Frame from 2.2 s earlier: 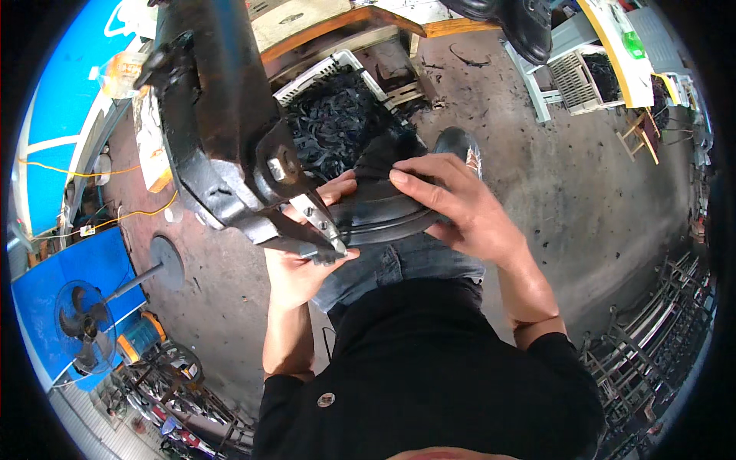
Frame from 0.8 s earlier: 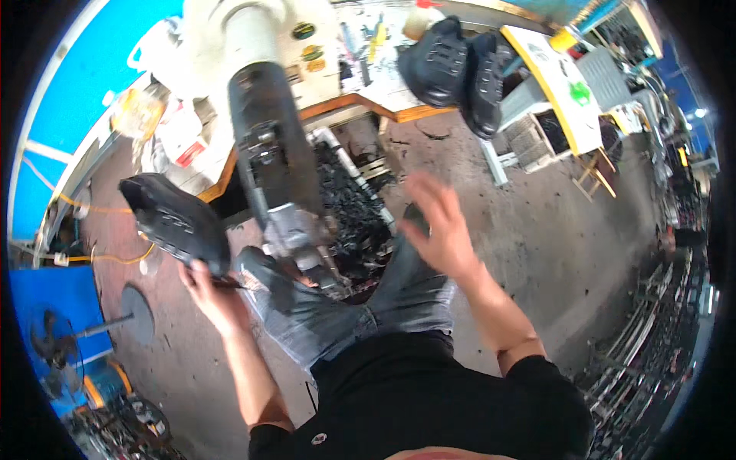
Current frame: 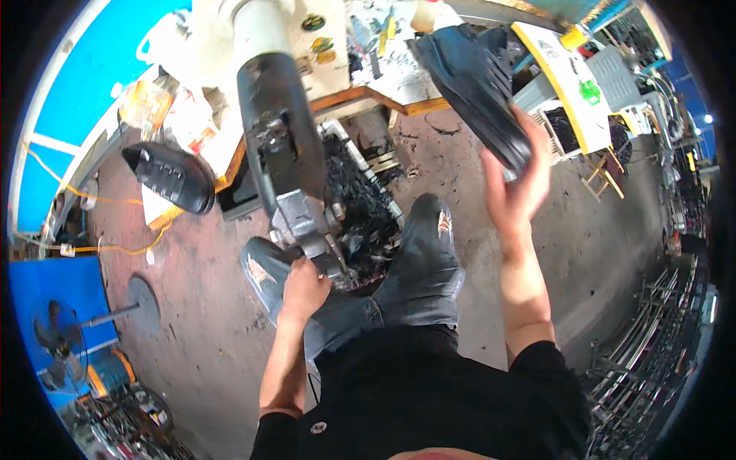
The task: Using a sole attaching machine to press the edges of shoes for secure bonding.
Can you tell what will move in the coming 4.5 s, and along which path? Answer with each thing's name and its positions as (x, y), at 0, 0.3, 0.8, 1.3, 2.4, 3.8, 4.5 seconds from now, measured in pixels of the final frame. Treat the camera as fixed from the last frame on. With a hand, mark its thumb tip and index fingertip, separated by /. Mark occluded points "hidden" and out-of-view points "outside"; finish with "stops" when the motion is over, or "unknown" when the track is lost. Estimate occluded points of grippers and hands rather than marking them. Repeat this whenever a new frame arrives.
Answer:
black strapped shoe: (474, 98) (414, 236) (424, 249) (425, 246) (335, 262) (389, 247) (428, 222)
left hand: (332, 268)/(317, 244) (333, 274)/(318, 232) (357, 305)/(315, 247) (352, 301)/(318, 260) (287, 307)/(229, 259) (358, 293)/(346, 247) (328, 278)/(311, 242)
right hand: (484, 146)/(519, 116) (500, 237)/(494, 207) (508, 248)/(497, 202) (507, 244)/(501, 190) (384, 277)/(385, 219) (433, 258)/(428, 203) (506, 244)/(516, 150)

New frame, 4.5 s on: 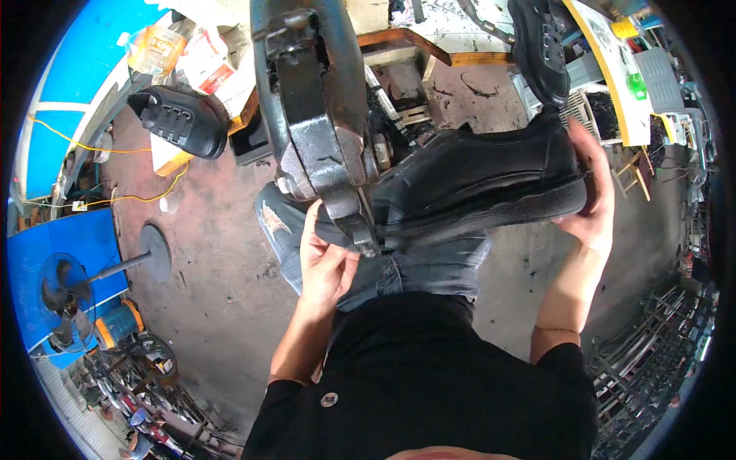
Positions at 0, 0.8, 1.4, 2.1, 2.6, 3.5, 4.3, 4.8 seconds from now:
black strapped shoe: (471, 184) (332, 222) (374, 234) (406, 217) (414, 221) (438, 212) (429, 202) (522, 63)
left hand: (347, 235)/(332, 193) (244, 259)/(225, 223) (362, 260)/(339, 194) (384, 271)/(362, 219) (386, 274)/(347, 205) (356, 268)/(318, 194) (366, 272)/(334, 242) (368, 236)/(358, 198)
right hand: (549, 223)/(573, 123) (421, 259)/(437, 167) (388, 263)/(379, 176) (431, 255)/(434, 195) (451, 253)/(451, 201) (504, 231)/(505, 184) (527, 165)/(463, 122) (554, 128)/(545, 124)

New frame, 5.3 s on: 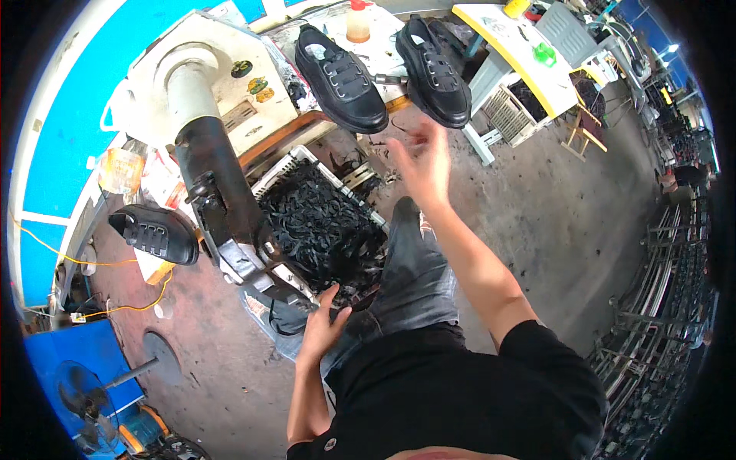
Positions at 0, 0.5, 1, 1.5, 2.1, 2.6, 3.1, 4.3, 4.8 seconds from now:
black strapped shoe: (434, 72) (477, 103) (393, 250) (414, 247) (336, 272) (301, 287) (330, 280) (357, 265) (378, 241)
left hand: (349, 310)/(336, 286) (356, 305)/(346, 281) (344, 307)/(301, 264) (350, 320)/(296, 270) (279, 341)/(230, 303) (246, 331)/(208, 312) (338, 306)/(312, 262) (333, 317)/(311, 271) (318, 311)/(285, 269)
right hand: (391, 145)/(419, 123) (502, 156)/(530, 133) (485, 239)/(469, 205) (529, 216)/(507, 174) (403, 263)/(392, 199) (354, 287)/(340, 235) (348, 293)/(332, 249) (399, 273)/(377, 223) (435, 245)/(421, 178)

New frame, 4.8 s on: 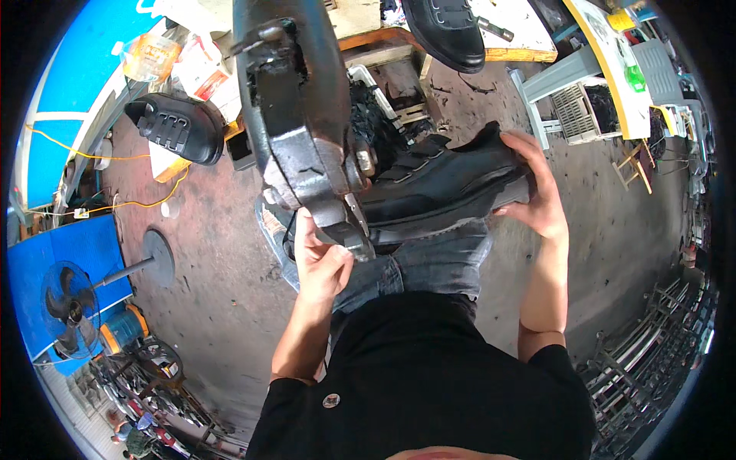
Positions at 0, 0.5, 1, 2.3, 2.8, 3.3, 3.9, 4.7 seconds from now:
black strapped shoe: (443, 190) (454, 200) (454, 197) (348, 229) (376, 231) (388, 217) (386, 219) (405, 216)
left hand: (352, 251)/(322, 191) (395, 257)/(384, 195) (384, 257)/(362, 197) (246, 258)/(214, 231) (357, 267)/(345, 214) (381, 270)/(347, 206) (361, 262)/(332, 215) (381, 261)/(341, 196)
right hand: (494, 214)/(506, 138) (510, 216)/(525, 147) (509, 223)/(521, 146) (401, 261)/(401, 164) (388, 264)/(376, 170) (402, 261)/(417, 187) (429, 256)/(429, 193) (451, 245)/(454, 179)

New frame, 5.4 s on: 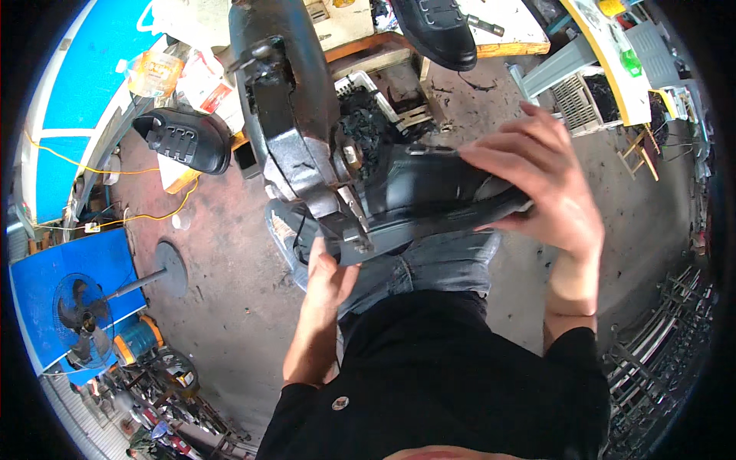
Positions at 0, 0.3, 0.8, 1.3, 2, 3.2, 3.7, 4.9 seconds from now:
black strapped shoe: (184, 139) (184, 139) (184, 139) (184, 139) (184, 139) (184, 139) (184, 139) (135, 182)
black strapped shoe: (425, 198) (443, 202) (473, 206) (431, 203) (416, 198) (405, 178) (456, 183) outside
left hand: (328, 260)/(342, 211) (385, 285)/(351, 221) (391, 274)/(358, 249) (367, 248)/(339, 203) (406, 254)/(379, 190) (375, 241)/(347, 197) (372, 214)/(353, 186) (204, 182)/(219, 160)
right hand: (500, 220)/(475, 150) (558, 147)/(504, 108) (577, 140)/(506, 90) (442, 233)/(446, 173) (431, 233)/(421, 187) (415, 224)/(391, 177) (488, 225)/(505, 174) (521, 64)/(533, 36)

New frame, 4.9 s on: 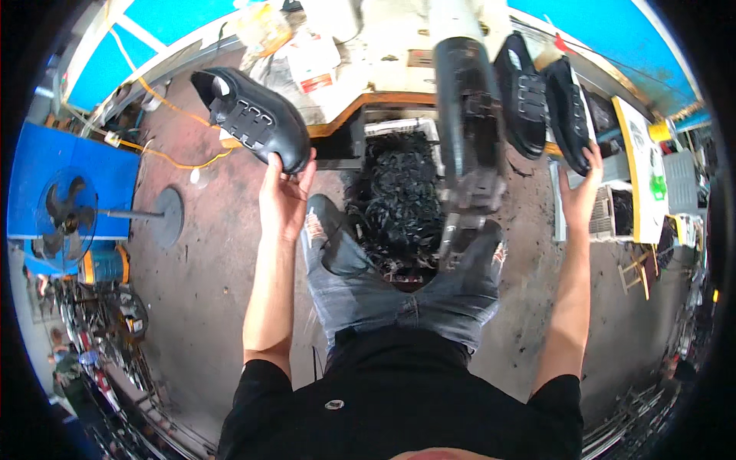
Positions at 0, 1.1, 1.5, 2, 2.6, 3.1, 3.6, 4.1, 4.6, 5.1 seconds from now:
black strapped shoe: (253, 117) (329, 229) (379, 246) (386, 245) (384, 243) (378, 233) (383, 232) (389, 241) (403, 239) (401, 268)
black strapped shoe: (568, 113) (554, 133) stops
left hand: (272, 156)/(290, 143) (327, 298)/(331, 262) (327, 261)/(370, 275) (341, 262)/(354, 233) (385, 290)/(370, 260) (373, 284)/(380, 263) (370, 279)/(372, 261) (380, 284)/(371, 260) (395, 281)/(384, 248) (390, 300)/(380, 270)
right hand: (568, 167)/(587, 148) (416, 268)/(422, 230) (405, 283)/(391, 246) (407, 280)/(405, 246) (401, 287)/(411, 279) (407, 284)/(409, 279) (413, 286)/(416, 282) (419, 285)/(421, 274) (430, 263)/(430, 242) outside

